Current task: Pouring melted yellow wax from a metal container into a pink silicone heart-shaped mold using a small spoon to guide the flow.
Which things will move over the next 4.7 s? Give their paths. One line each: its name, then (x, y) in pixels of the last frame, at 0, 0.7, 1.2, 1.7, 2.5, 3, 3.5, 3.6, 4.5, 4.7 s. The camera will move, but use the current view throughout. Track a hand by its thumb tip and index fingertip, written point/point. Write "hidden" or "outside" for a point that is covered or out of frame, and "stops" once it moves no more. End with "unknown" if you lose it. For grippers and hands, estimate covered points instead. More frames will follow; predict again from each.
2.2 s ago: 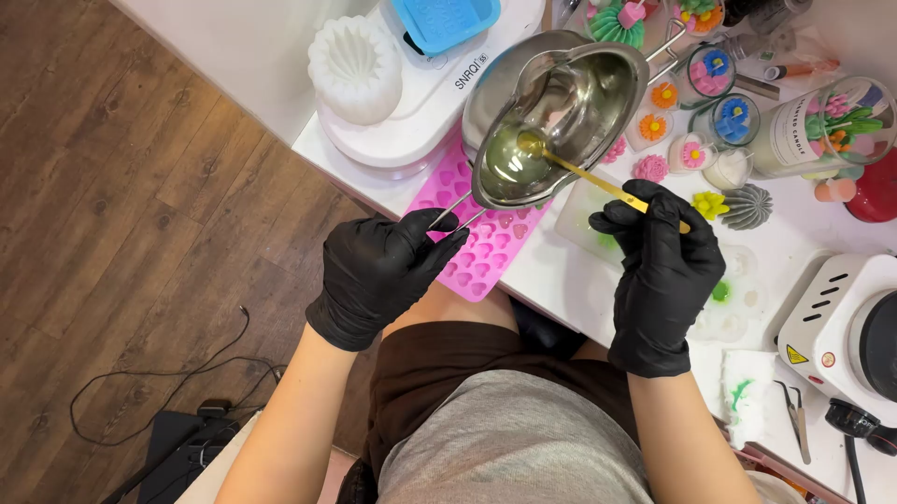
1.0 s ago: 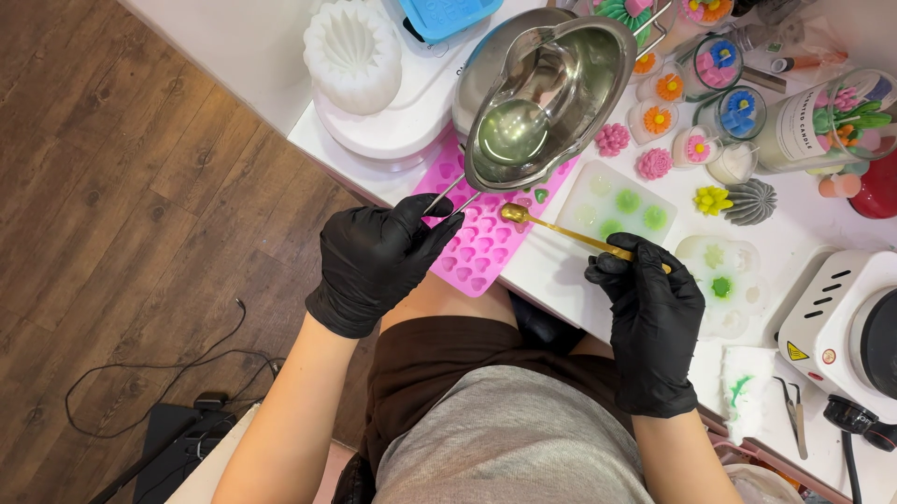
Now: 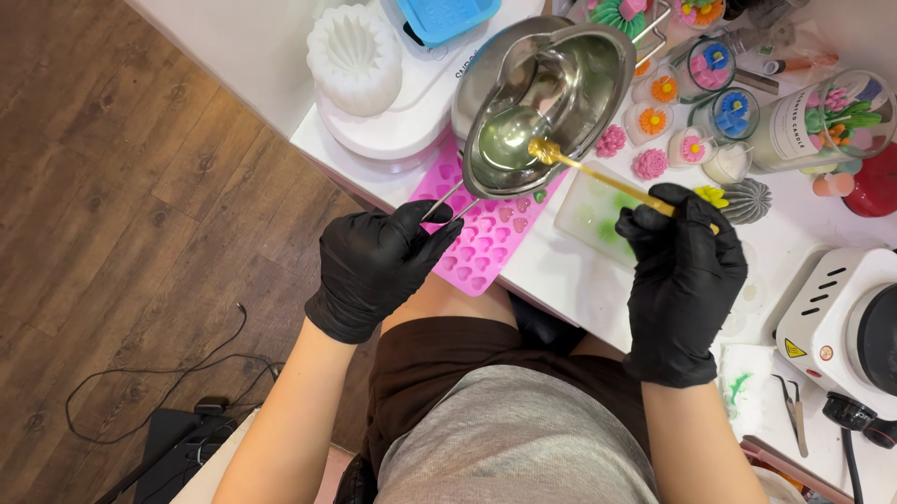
stainless steel melting pot: (544, 108) (536, 148) (522, 135) (520, 134) (532, 139) (524, 139) (521, 126) (521, 126) (524, 133) (532, 139)
small gold spoon: (622, 188) (589, 220) (594, 252) (586, 265) (589, 197) (588, 224) (593, 255) (591, 256) (611, 205) (593, 195)
left hand: (457, 226)/(437, 210) (451, 252)/(434, 238) (441, 246)/(426, 234) (440, 245)/(425, 233) (445, 253)/(429, 237) (441, 249)/(424, 235) (440, 238)/(423, 224) (439, 239)/(422, 225) (441, 245)/(422, 232) (446, 251)/(427, 238)
right hand: (696, 218)/(682, 195) (656, 244)/(637, 220) (661, 267)/(640, 252) (634, 284)/(618, 272) (652, 220)/(636, 203) (656, 251)/(638, 226) (658, 273)/(635, 258) (656, 272)/(632, 259) (682, 238)/(666, 216) (659, 224)/(643, 205)

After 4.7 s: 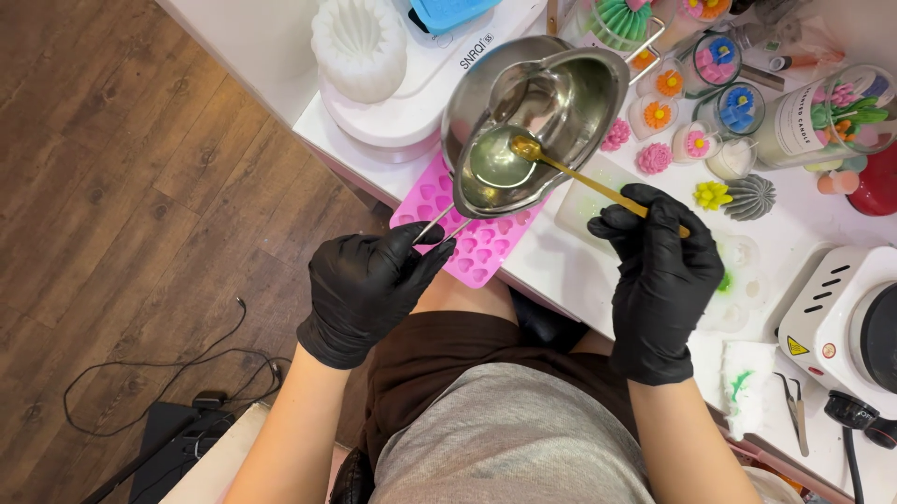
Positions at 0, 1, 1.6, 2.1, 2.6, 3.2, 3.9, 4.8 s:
small gold spoon: (598, 188) (595, 248) (596, 262) (612, 200) (600, 214) (591, 249) (609, 236) (628, 203)
right hand: (665, 217)/(649, 198) (663, 262)/(638, 248) (642, 289)/(632, 270) (679, 233)/(665, 213) (669, 244)/(650, 218) (655, 265)/(634, 251) (675, 258)/(654, 237) (701, 231)/(678, 215)

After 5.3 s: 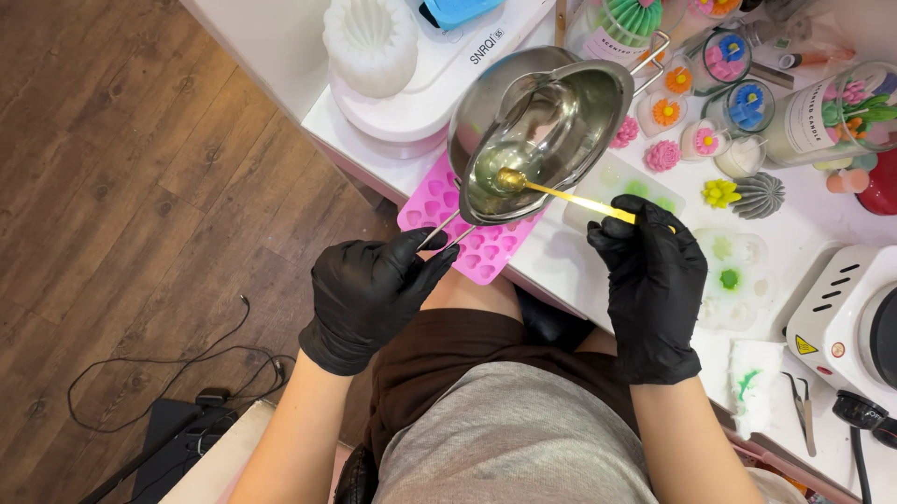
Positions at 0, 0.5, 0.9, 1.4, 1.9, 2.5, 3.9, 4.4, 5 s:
stainless steel melting pot: (541, 137) (521, 132) (524, 133) (526, 133) (533, 140) (533, 145) (526, 142) (544, 150) (520, 142)
small gold spoon: (586, 203) (595, 251) (594, 264) (595, 274) (616, 217) (595, 230) (612, 245) (585, 208) (600, 256)
right hand: (653, 225)/(637, 203) (663, 266)/(639, 249) (660, 277)/(635, 263) (656, 291)/(638, 278) (690, 244)/(675, 224) (662, 256)/(642, 231) (682, 273)/(655, 256) (651, 238)/(640, 213) (668, 272)/(642, 255)

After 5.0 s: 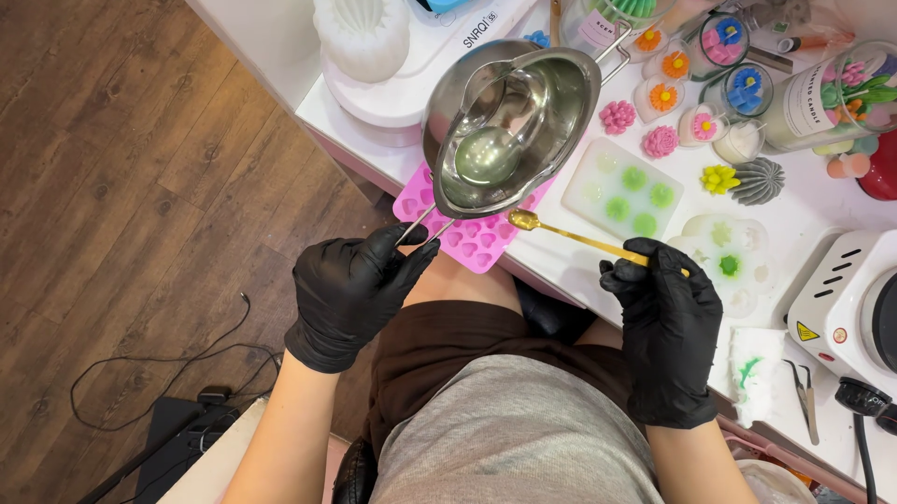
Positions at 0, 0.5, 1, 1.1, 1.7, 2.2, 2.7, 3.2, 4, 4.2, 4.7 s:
stainless steel melting pot: (512, 130) (514, 130) (512, 129) (512, 129) (528, 140) (522, 138) (514, 127) (511, 126) (511, 126) (510, 124) (520, 109)
small gold spoon: (597, 245) (594, 255) (588, 270) (588, 270) (600, 189) (590, 214) (593, 248) (596, 254) (600, 261) (597, 244) (622, 154)
left hand: (431, 245)/(411, 229) (432, 246)/(412, 230) (430, 244)/(410, 228) (429, 245)/(409, 226) (437, 255)/(413, 233) (435, 250)/(413, 233) (432, 241)/(410, 230) (430, 241)/(410, 225) (430, 243)/(408, 225) (430, 241)/(406, 225) (434, 234)/(412, 210)
right hand: (666, 260)/(639, 244) (657, 270)/(635, 256) (638, 293)/(628, 280) (640, 300)/(638, 286) (666, 219)/(655, 202) (658, 238)/(638, 213) (659, 261)/(633, 248) (657, 271)/(639, 258) (668, 281)/(659, 267) (662, 263)/(639, 247) (695, 185)/(672, 170)

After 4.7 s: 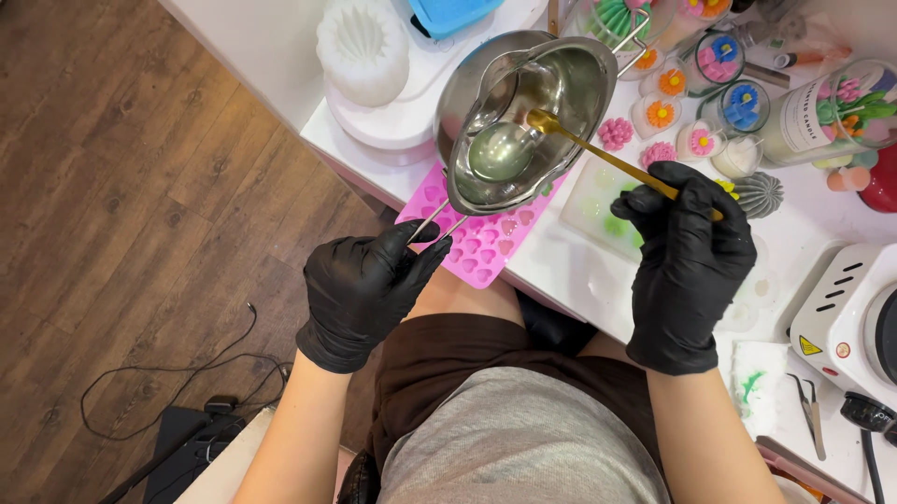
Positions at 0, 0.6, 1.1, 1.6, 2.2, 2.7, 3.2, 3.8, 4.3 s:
small gold spoon: (625, 167) (577, 185) (593, 216) (583, 253) (582, 251) (579, 252) (610, 188) (585, 203) (585, 247)
right hand: (697, 197)/(674, 182) (646, 206)/(624, 187) (666, 235)/(645, 214) (651, 267)/(629, 249) (644, 265)/(625, 251) (641, 269)/(625, 255) (681, 216)/(668, 197) (659, 232)/(643, 209) (655, 268)/(637, 245)

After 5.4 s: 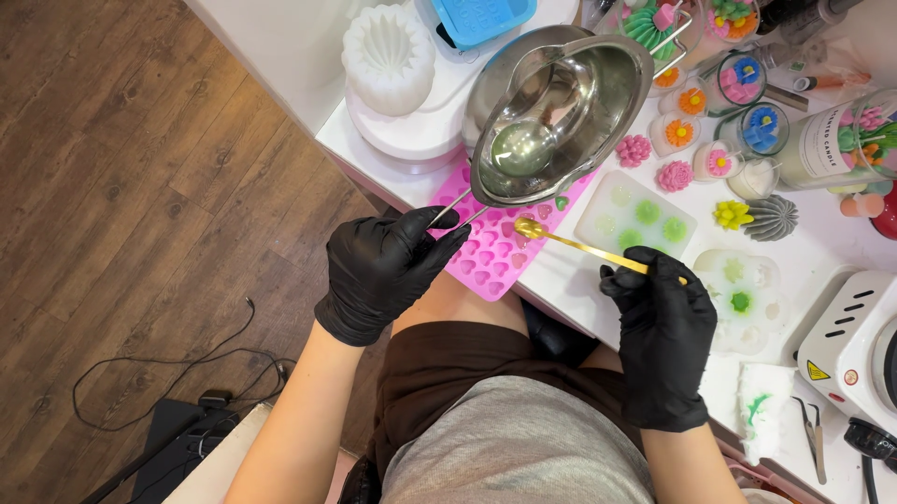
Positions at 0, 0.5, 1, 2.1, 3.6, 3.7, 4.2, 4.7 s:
small gold spoon: (600, 253) (623, 190) (600, 211) (596, 259) (604, 202) (607, 210) (596, 249) (586, 252)
right hand: (666, 267)/(639, 255) (691, 216)/(678, 198) (669, 241)/(654, 216) (658, 276)/(641, 263) (671, 227)/(656, 208) (675, 240)/(660, 216) (661, 267)/(638, 250) (650, 267)/(630, 254)

